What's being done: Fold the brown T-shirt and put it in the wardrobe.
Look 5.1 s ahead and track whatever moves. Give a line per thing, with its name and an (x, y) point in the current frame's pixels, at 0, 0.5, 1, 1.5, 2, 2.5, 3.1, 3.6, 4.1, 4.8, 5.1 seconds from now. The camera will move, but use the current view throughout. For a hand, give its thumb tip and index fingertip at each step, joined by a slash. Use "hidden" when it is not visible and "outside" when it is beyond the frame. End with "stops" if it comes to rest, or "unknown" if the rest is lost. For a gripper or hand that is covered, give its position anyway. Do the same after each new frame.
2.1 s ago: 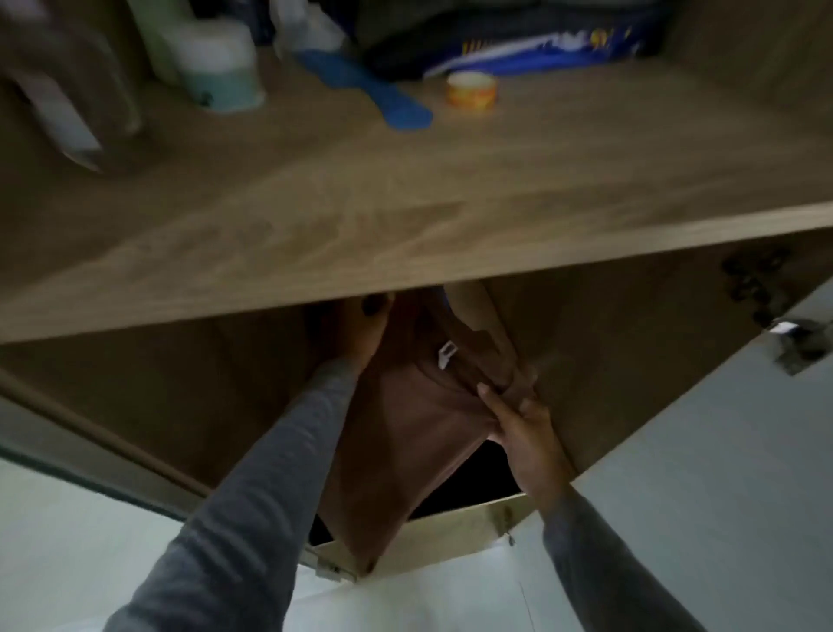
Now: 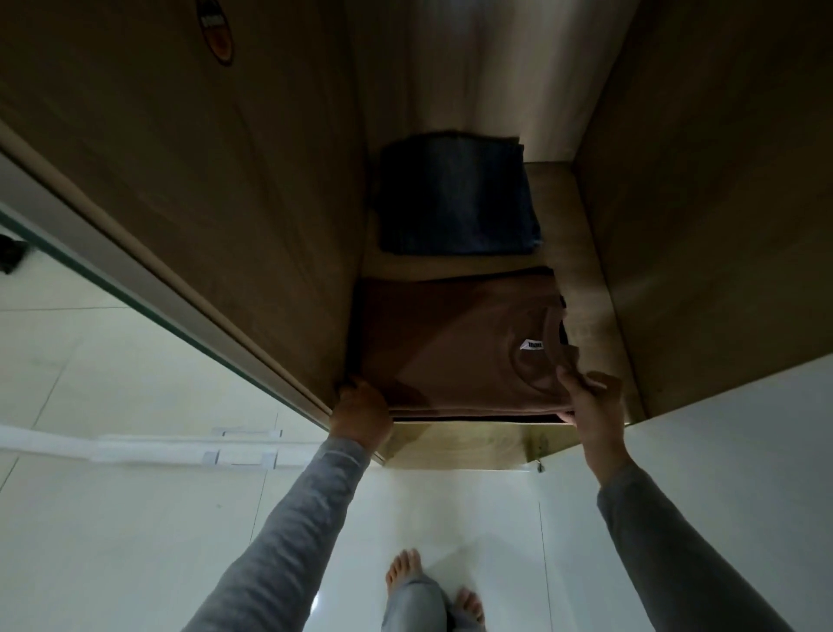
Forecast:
brown T-shirt: (462, 347) (442, 365) (442, 365) (442, 365) (442, 365) (442, 365) (442, 365) (442, 365) (442, 365) hidden hidden
left hand: (371, 401)/(353, 378) (437, 363)/(421, 326) (423, 330)/(402, 301) (399, 332)/(374, 306) (403, 385)/(380, 374) (411, 339)/(386, 281) unknown
right hand: (553, 371)/(574, 372) (456, 367)/(464, 335) (477, 320)/(478, 302) (507, 320)/(536, 299) (484, 396)/(498, 372) (596, 376)/(597, 329) unknown

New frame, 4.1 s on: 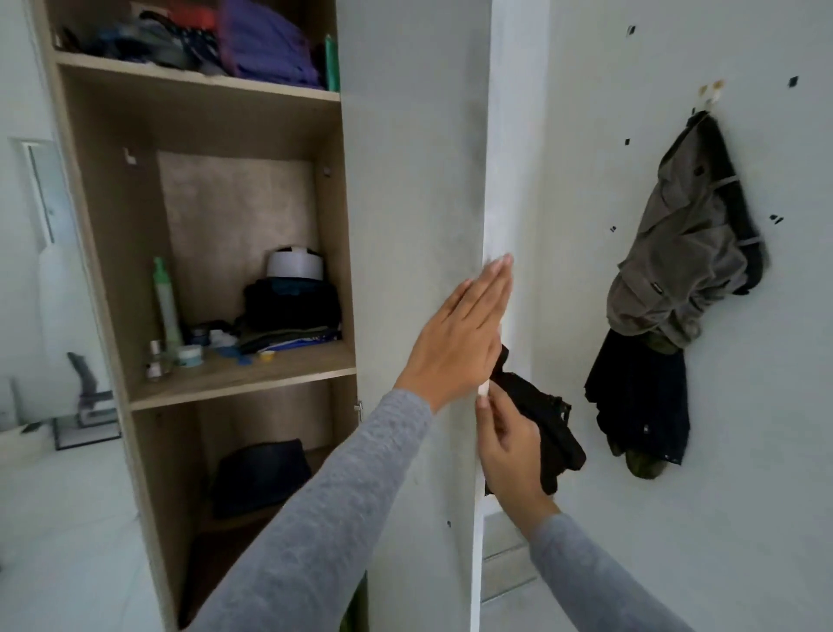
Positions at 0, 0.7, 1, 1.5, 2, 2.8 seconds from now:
white wardrobe door: (419, 293) (284, 296) (262, 271) (258, 257) (257, 264) (244, 270)
left hand: (493, 323)/(505, 268) (186, 313)/(165, 251) (133, 298)/(105, 246) (135, 297)/(107, 257) (142, 295)/(115, 261) (145, 311)/(119, 277)
right hand: (484, 396)/(471, 384) (219, 398)/(224, 350) (213, 340)/(210, 302) (185, 295)/(186, 266) (193, 296)/(196, 264) (198, 308)/(195, 273)

